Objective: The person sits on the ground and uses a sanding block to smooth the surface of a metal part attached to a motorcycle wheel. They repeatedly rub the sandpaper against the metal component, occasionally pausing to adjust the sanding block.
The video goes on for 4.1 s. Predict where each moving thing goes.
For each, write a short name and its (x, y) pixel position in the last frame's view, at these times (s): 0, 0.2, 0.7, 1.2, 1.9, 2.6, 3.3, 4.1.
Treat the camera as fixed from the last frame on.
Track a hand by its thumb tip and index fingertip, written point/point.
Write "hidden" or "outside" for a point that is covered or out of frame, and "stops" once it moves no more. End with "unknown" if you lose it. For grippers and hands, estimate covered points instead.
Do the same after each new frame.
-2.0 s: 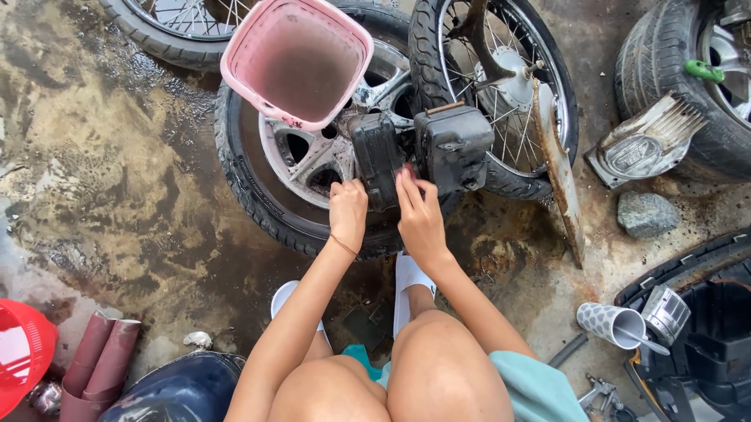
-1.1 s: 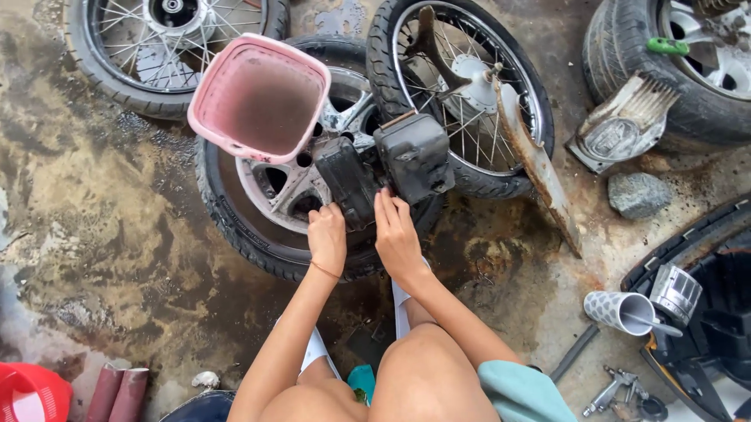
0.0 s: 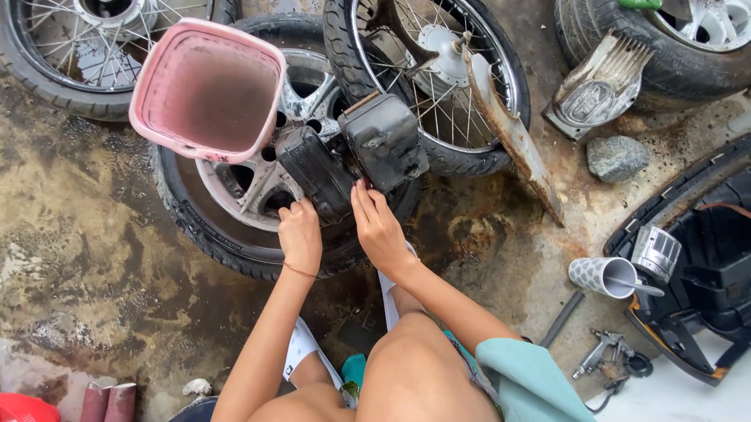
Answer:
small folded reddish-brown sandpaper: (363, 184) (357, 189) (356, 190) (355, 196) (328, 170) (323, 180) (321, 163) (325, 180)
right hand: (370, 202)/(353, 190) (366, 211)/(348, 199) (361, 211)/(344, 201) (363, 220)/(346, 208) (334, 189)/(316, 178) (333, 197)/(316, 179) (326, 180)/(313, 164) (333, 199)/(324, 206)

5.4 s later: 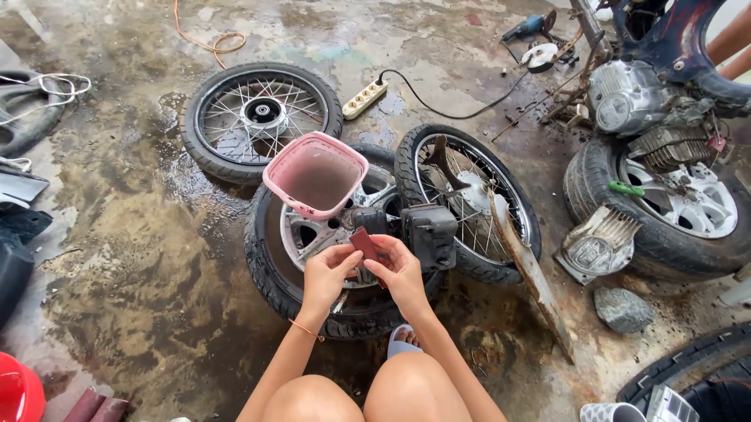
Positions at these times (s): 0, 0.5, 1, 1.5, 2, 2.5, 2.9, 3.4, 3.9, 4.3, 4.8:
left hand: (363, 251)/(356, 247) (364, 246)/(357, 242) (367, 252)/(355, 243) (361, 255)/(352, 246) (357, 257)/(350, 247) (356, 260)/(351, 249) (351, 254)/(345, 242) (350, 255)/(360, 246) (350, 250)/(347, 235) (352, 255)/(355, 235) (353, 259)/(360, 239)
right hand: (361, 262)/(371, 236) (364, 260)/(369, 248) (367, 257)/(367, 246) (362, 261)/(373, 236) (375, 249)/(371, 237) (364, 255)/(373, 238) (384, 248)/(384, 232) (375, 245)/(380, 233) (379, 246)/(372, 232) (377, 246)/(384, 226) (383, 246)/(384, 224)

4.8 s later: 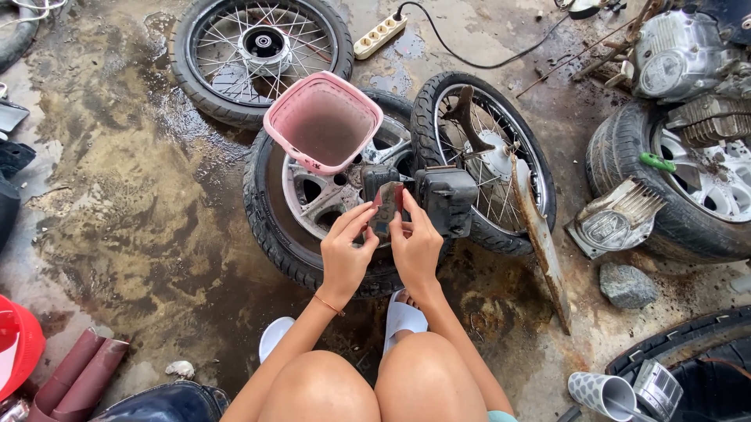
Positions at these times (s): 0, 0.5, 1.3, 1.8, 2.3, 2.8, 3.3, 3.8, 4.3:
small folded reddish-brown sandpaper: (386, 206) (374, 203) (372, 213) (380, 216) (377, 219) (381, 225) (367, 221) (360, 217) (373, 221)
left hand: (367, 228)/(376, 207) (366, 222)/(368, 204) (363, 223)/(362, 204) (364, 220)/(364, 207) (363, 228)/(362, 215) (376, 223)/(365, 217) (359, 219)/(358, 218) (359, 219)/(368, 218) (362, 224)/(373, 224)
right hand: (401, 215)/(404, 191) (383, 222)/(403, 204) (378, 218)/(395, 199) (382, 222)/(383, 206) (375, 227)/(382, 212) (378, 225)/(383, 219) (377, 232)/(390, 204) (375, 226)/(386, 226) (374, 235)/(389, 236)

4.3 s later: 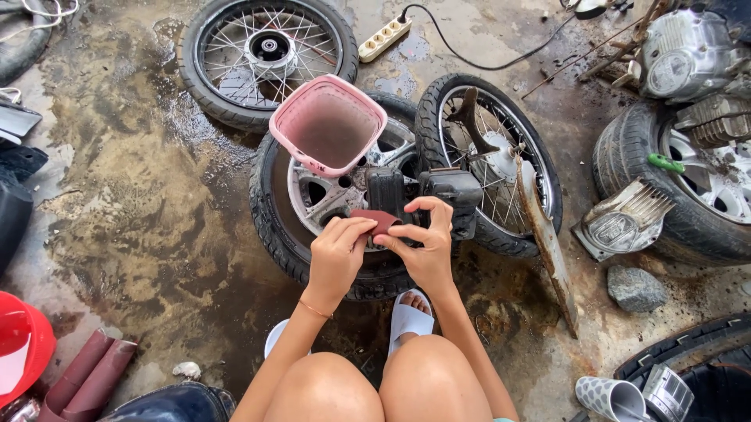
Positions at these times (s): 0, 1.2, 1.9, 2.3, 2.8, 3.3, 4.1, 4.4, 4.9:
small folded reddish-brown sandpaper: (374, 222) (383, 219) (373, 229) (371, 226) (373, 229) (376, 231) (376, 231) (371, 222) (341, 191)
left hand: (363, 225)/(374, 224) (363, 225)/(372, 225) (359, 228)/(370, 232) (367, 225)/(374, 220) (366, 229)/(375, 226) (380, 238)/(378, 232) (378, 230)/(371, 222) (372, 223)/(364, 221) (338, 196)/(337, 201)
right hand: (375, 235)/(390, 237) (381, 227)/(374, 232) (385, 226)/(373, 225) (377, 224)/(375, 225) (370, 235)/(376, 221) (382, 222)/(383, 222) (382, 218)/(385, 214) (380, 216)/(393, 193) (366, 218)/(363, 223)

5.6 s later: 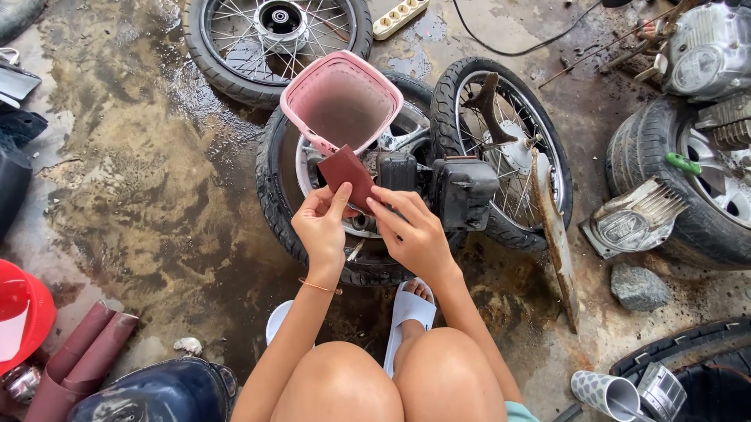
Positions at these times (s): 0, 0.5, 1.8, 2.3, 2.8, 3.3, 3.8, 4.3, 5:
small folded reddish-brown sandpaper: (349, 179) (351, 183) (364, 183) (368, 178) (366, 179) (364, 183) (365, 192) (363, 191) (365, 198)
left hand: (347, 183)/(343, 185) (348, 188)/(345, 195) (355, 179)/(356, 187) (358, 179)/(357, 187) (366, 179)/(361, 187) (363, 184)/(360, 192) (362, 187)/(360, 196) (359, 188)/(357, 196) (367, 194)/(363, 202)
right hand: (380, 209)/(366, 204) (381, 215)/(369, 211) (389, 209)/(381, 213) (383, 214)/(370, 228) (397, 213)/(375, 209) (391, 213)/(366, 213) (381, 214)/(367, 212) (372, 219)/(364, 221) (382, 217)/(377, 216)

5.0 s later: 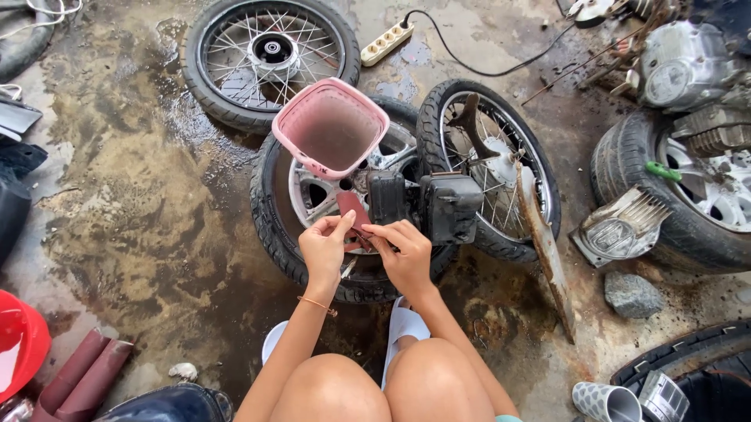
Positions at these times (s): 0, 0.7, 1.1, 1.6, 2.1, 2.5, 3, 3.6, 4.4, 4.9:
small folded reddish-brown sandpaper: (353, 215) (360, 213) (370, 215) (362, 211) (368, 212) (412, 181) (387, 202) (385, 206) (404, 196) (393, 178)
left hand: (355, 211)/(352, 218) (354, 209)/(350, 213) (365, 214)/(358, 216) (358, 208)/(354, 211) (364, 207)/(360, 211) (348, 203)/(326, 204) (363, 235)/(364, 208) (357, 232)/(359, 233) (341, 250)/(360, 238) (355, 237)/(358, 239)
right hand: (369, 232)/(364, 231) (374, 226)/(383, 201) (360, 241)/(365, 234) (371, 234)/(368, 210) (382, 215)/(373, 190) (418, 199)/(421, 176) (388, 223)/(379, 203) (385, 224)/(375, 206) (402, 212)/(396, 194) (391, 193)/(384, 175)

